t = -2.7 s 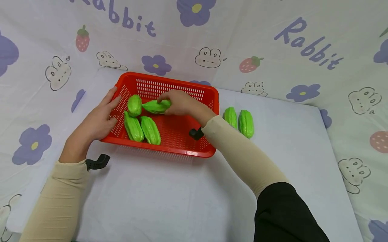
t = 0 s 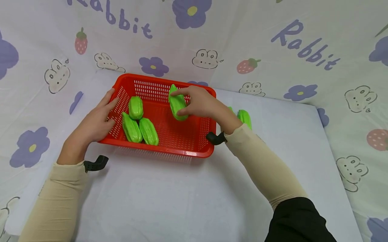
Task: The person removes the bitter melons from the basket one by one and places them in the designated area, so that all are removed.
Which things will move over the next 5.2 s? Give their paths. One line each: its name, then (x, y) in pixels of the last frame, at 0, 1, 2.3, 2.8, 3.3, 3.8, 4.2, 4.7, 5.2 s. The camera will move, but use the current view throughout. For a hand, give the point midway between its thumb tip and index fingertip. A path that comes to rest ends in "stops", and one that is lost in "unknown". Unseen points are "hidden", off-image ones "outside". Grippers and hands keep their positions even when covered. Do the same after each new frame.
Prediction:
green bitter melon: (178, 104) (196, 100) (214, 98) (227, 98) (239, 101) (248, 102) (256, 104) (262, 109) (266, 114)
right hand: (180, 107) (196, 103) (214, 100) (225, 100) (236, 103) (245, 103) (251, 105) (257, 109) (261, 113)

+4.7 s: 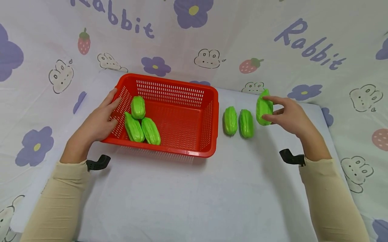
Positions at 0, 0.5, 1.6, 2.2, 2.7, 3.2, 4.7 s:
green bitter melon: (264, 108) (267, 114) (267, 124) (268, 124) (267, 124) (265, 126) (265, 126)
right hand: (259, 108) (263, 113) (262, 123) (262, 124) (261, 123) (263, 119) (241, 98)

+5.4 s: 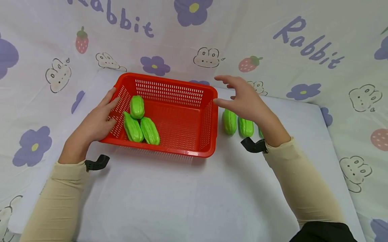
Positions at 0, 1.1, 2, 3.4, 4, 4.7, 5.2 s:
green bitter melon: (150, 131) (150, 131) (150, 131) (150, 131) (150, 132) (153, 132) (162, 127)
right hand: (216, 93) (187, 92) (172, 95) (156, 121) (152, 125) (154, 125) (164, 121)

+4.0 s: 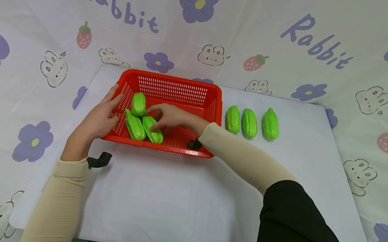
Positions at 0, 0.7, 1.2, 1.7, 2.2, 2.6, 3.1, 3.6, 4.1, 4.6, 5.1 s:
green bitter melon: (153, 130) (155, 129) (165, 125) (168, 119) (172, 112) (178, 109) (187, 106) (197, 105) (209, 108) (219, 112) (227, 118)
right hand: (155, 123) (157, 123) (167, 119) (170, 114) (175, 107) (181, 104) (189, 101) (200, 100) (211, 102) (221, 106) (229, 111)

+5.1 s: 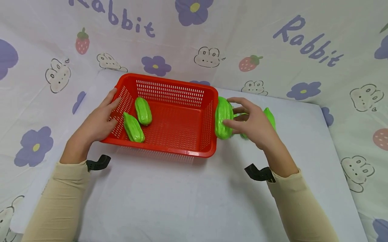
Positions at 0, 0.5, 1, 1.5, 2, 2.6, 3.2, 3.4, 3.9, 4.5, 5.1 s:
green bitter melon: (224, 118) (229, 125) (230, 135) (233, 140) (231, 144) (228, 147) (228, 149) (226, 149) (220, 152) stops
right hand: (225, 112) (232, 118) (233, 126) (236, 133) (233, 138) (231, 142) (231, 142) (231, 142) (232, 143) (236, 132) (234, 109)

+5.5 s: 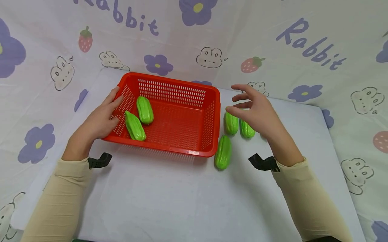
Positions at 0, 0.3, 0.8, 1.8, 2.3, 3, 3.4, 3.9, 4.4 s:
right hand: (229, 100) (220, 95) (204, 87) (184, 88) (176, 92) (169, 95) (167, 95) (163, 99) (156, 104)

